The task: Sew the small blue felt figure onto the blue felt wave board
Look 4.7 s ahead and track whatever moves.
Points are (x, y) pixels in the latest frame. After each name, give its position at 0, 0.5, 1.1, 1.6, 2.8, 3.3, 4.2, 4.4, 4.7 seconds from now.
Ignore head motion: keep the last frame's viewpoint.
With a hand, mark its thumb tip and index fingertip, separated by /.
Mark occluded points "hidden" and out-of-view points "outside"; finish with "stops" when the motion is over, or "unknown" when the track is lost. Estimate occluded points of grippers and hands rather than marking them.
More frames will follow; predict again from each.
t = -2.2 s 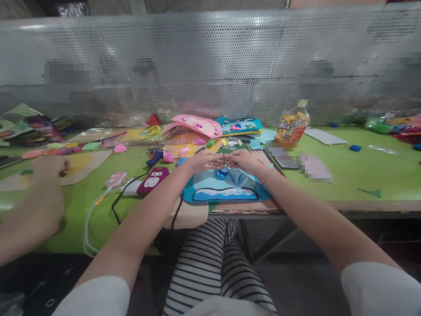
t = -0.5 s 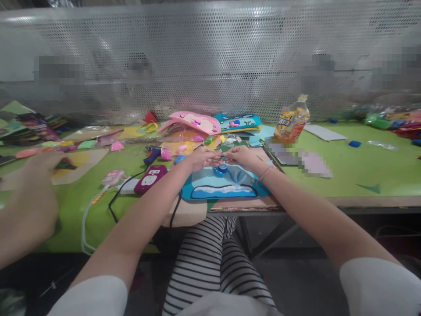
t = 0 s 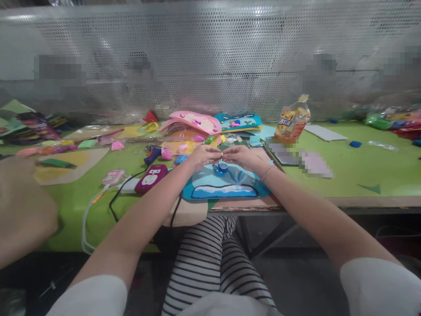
right hand: (222, 158)/(222, 155) (222, 156)/(224, 155) (220, 150)/(226, 160) (220, 150)/(227, 161) (220, 151)/(229, 157) (221, 148)/(226, 159) (220, 156)/(223, 156) stops

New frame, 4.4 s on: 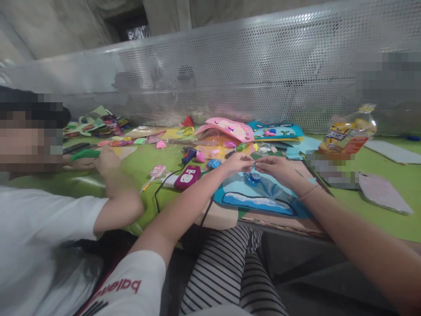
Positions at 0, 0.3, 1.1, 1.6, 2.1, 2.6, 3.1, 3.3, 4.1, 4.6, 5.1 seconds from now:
right hand: (254, 165)/(255, 164) (255, 164)/(257, 165) (256, 161)/(258, 164) (256, 160)/(257, 163) (255, 159)/(261, 164) (256, 156)/(262, 167) (257, 155)/(263, 170) (258, 155)/(266, 171) (260, 153)/(267, 170) (258, 154)/(260, 167) (255, 159)/(262, 168)

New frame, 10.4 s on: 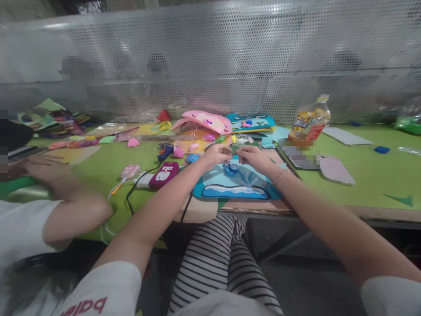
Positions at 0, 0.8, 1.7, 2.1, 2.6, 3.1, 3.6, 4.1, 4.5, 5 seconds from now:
small dark olive lump of craft material: (234, 152) (233, 151) (234, 152) (233, 152) (233, 151) (235, 150) (223, 151) stops
thin dark strand: hidden hidden hidden hidden hidden hidden (240, 162) (244, 172) (245, 179) (245, 179)
left hand: (234, 159)/(232, 153) (235, 155)/(231, 153) (236, 154)/(231, 154) (234, 155)/(230, 153) (235, 156)/(232, 153) (235, 158)/(234, 156) (228, 148)/(227, 149) stops
right hand: (233, 151)/(240, 158) (233, 149)/(239, 159) (232, 150)/(239, 161) (232, 153)/(236, 157) (237, 151)/(237, 152) (243, 147)/(242, 148) (244, 152)/(242, 153) (246, 165)/(244, 164) (244, 174)/(242, 174) (244, 173)/(243, 173)

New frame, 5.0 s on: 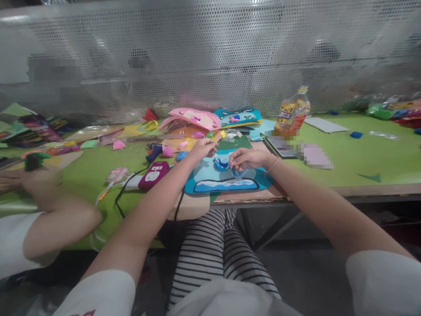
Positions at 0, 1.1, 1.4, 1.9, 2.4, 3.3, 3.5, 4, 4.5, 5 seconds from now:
small dark olive lump of craft material: (214, 147) (213, 148) (213, 148) hidden hidden hidden hidden (201, 145) stops
left hand: (216, 145)/(217, 148) (217, 146)/(217, 147) (217, 146)/(217, 148) (218, 148)/(218, 150) (219, 147)/(219, 150) (220, 148)/(219, 151) (227, 154)/(225, 145) (237, 182)/(243, 145) (237, 181)/(238, 143) (234, 169)/(233, 141)

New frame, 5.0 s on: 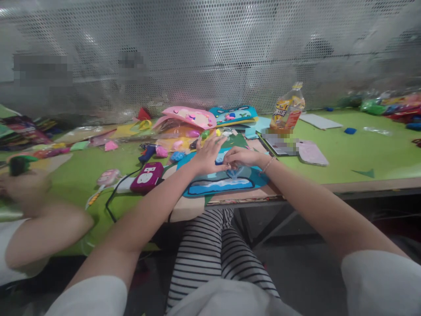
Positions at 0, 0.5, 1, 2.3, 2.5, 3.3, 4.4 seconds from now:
left hand: (230, 169)/(228, 139) (231, 178)/(232, 145) (232, 174)/(230, 144) (218, 167)/(229, 145) (219, 167)/(229, 144) (219, 163)/(228, 144) (214, 173)/(221, 176)

